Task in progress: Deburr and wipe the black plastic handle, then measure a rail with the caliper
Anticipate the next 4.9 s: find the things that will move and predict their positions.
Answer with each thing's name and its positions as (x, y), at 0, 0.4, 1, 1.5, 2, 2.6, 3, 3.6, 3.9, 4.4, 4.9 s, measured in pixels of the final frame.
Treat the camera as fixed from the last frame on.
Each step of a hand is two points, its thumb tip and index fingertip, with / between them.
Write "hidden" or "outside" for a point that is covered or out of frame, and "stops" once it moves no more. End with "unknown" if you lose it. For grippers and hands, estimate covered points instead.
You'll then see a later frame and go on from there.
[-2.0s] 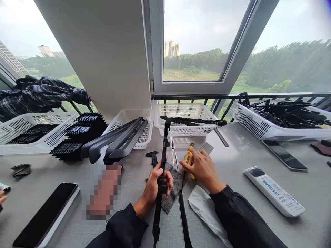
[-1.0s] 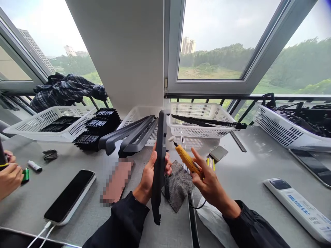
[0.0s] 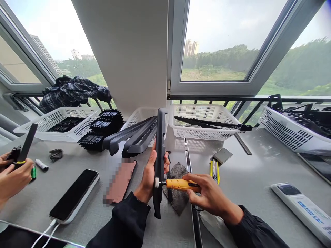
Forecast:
long black plastic handle: (160, 162) (166, 163) (170, 171) (167, 182) (165, 185) (169, 183) (170, 180) (165, 181) (164, 181) (162, 186) (162, 185)
yellow rotary deburring tool: (181, 185) (187, 173) (193, 169) (193, 169) (198, 161) (204, 160) (203, 160) (188, 180) (184, 190) (180, 216) (183, 201)
left hand: (158, 149)/(161, 141) (164, 153)/(168, 146) (167, 156)/(177, 153) (170, 155)/(172, 159) (173, 159)/(175, 161) (176, 162)/(176, 162) (175, 162)/(181, 157) (170, 157)/(178, 154) (169, 155)/(175, 152) (164, 152)/(173, 156) (164, 152)/(175, 157)
right hand: (190, 191)/(183, 185) (184, 176)/(188, 180) (190, 171)/(196, 180) (190, 170)/(198, 180) (196, 164)/(192, 158) (200, 163)/(200, 151) (198, 164)/(198, 149) (186, 186)/(176, 172) (184, 198)/(170, 182) (172, 226)/(170, 225) (173, 204)/(186, 211)

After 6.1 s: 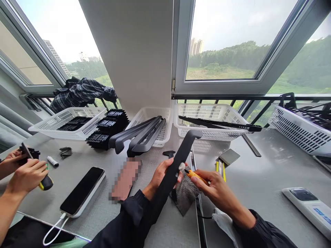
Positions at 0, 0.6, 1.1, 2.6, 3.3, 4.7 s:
yellow rotary deburring tool: (198, 179) (196, 183) (197, 182) (203, 176) (198, 182) (184, 220)
left hand: (174, 157)/(188, 166) (175, 158)/(188, 166) (176, 158)/(188, 165) (171, 155)/(181, 163) (175, 157)/(181, 161) (174, 154)/(179, 159)
right hand: (191, 175)/(201, 188) (187, 181)/(201, 192) (187, 181)/(198, 191) (194, 172)/(204, 185) (189, 179)/(196, 190) (179, 225)/(188, 222)

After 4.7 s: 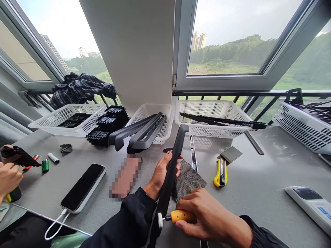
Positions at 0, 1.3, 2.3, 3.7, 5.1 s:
long black plastic handle: (169, 180) (175, 183) (168, 181) (167, 183) (167, 184)
yellow rotary deburring tool: (184, 216) (221, 166) (208, 162) (208, 162) (215, 166)
left hand: (174, 152)/(179, 156) (184, 160)/(192, 169) (175, 152)/(184, 161) stops
right hand: (178, 222)/(188, 218) (211, 153)/(203, 163) (206, 178)/(203, 144) (205, 172)/(196, 160) (214, 174)/(200, 160)

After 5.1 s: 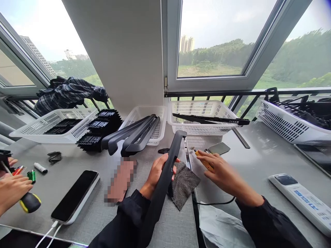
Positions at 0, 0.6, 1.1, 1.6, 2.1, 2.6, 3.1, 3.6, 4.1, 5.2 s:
long black plastic handle: (162, 185) (164, 185) (164, 185) (165, 182) (165, 185) (169, 185) (169, 188) (173, 189) (188, 194) (177, 189)
yellow rotary deburring tool: (206, 163) (210, 172) (201, 163) (199, 162) (198, 159) (204, 159) stops
gray wiping cloth: (183, 185) (183, 185) (183, 185) (183, 185) (183, 185) (188, 169) (166, 187) (171, 177) (186, 162) (187, 162)
left hand: (169, 152)/(178, 161) (171, 153)/(179, 162) (170, 153)/(179, 162) (169, 153)/(178, 162) (170, 153)/(178, 162) (172, 155)/(175, 160) (169, 154)/(175, 162) (167, 157)/(172, 164) (188, 171)/(189, 176) (182, 166)/(196, 176)
right hand: (207, 171)/(194, 158) (218, 183)/(197, 169) (204, 169)/(193, 158) (203, 167)/(194, 158) (195, 166)/(192, 161) (196, 161)/(198, 166) (176, 206)/(168, 200) (180, 186)/(165, 176) (192, 167)/(184, 153) (195, 168)/(185, 160)

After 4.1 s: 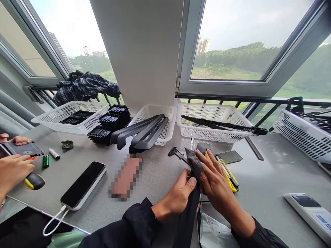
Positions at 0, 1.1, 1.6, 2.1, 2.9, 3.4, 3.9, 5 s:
long black plastic handle: (193, 198) (183, 192) (184, 185) (187, 174) (191, 160) (177, 155) (192, 151) (226, 181)
gray wiping cloth: (195, 165) (196, 166) (194, 167) (179, 184) (184, 171) (176, 184) (186, 170) hidden
left hand: (196, 175)/(195, 180) (191, 169)/(203, 181) (187, 163)/(199, 176) unknown
right hand: (199, 171)/(192, 156) (202, 173)/(192, 164) (202, 173)/(188, 165) (190, 189)/(173, 180) (191, 178)/(180, 167) (183, 196)/(172, 194) (192, 179)/(182, 177) unknown

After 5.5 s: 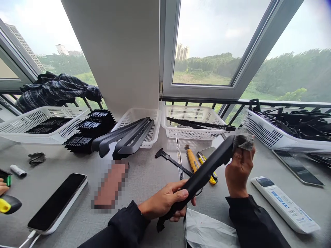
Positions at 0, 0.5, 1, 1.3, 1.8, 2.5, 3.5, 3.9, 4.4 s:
long black plastic handle: (201, 176) (180, 170) (174, 163) (164, 158) (162, 166) (149, 154) (151, 156) (139, 152) (142, 154)
gray wiping cloth: (243, 143) (196, 149) (173, 176) (192, 163) (182, 176) hidden (172, 181) stops
black caliper: (175, 163) (175, 163) (175, 163) (175, 163) (175, 163) (176, 163) (175, 157) (178, 155) (174, 157)
left hand: (191, 191)/(196, 198) (176, 172)/(185, 173) (170, 166)/(173, 181) (167, 160)/(170, 160) (168, 177)/(177, 166) (175, 172)/(158, 147) (163, 160)/(163, 149) (157, 156)/(150, 144) (159, 156)/(151, 144)
right hand: (236, 147)/(235, 136) (197, 158)/(191, 153) (179, 179)/(170, 181) (189, 164)/(183, 165) (182, 170)/(179, 167) (181, 171)/(176, 166) (191, 164)/(193, 169) (195, 163)/(197, 169) (191, 166)/(192, 171)

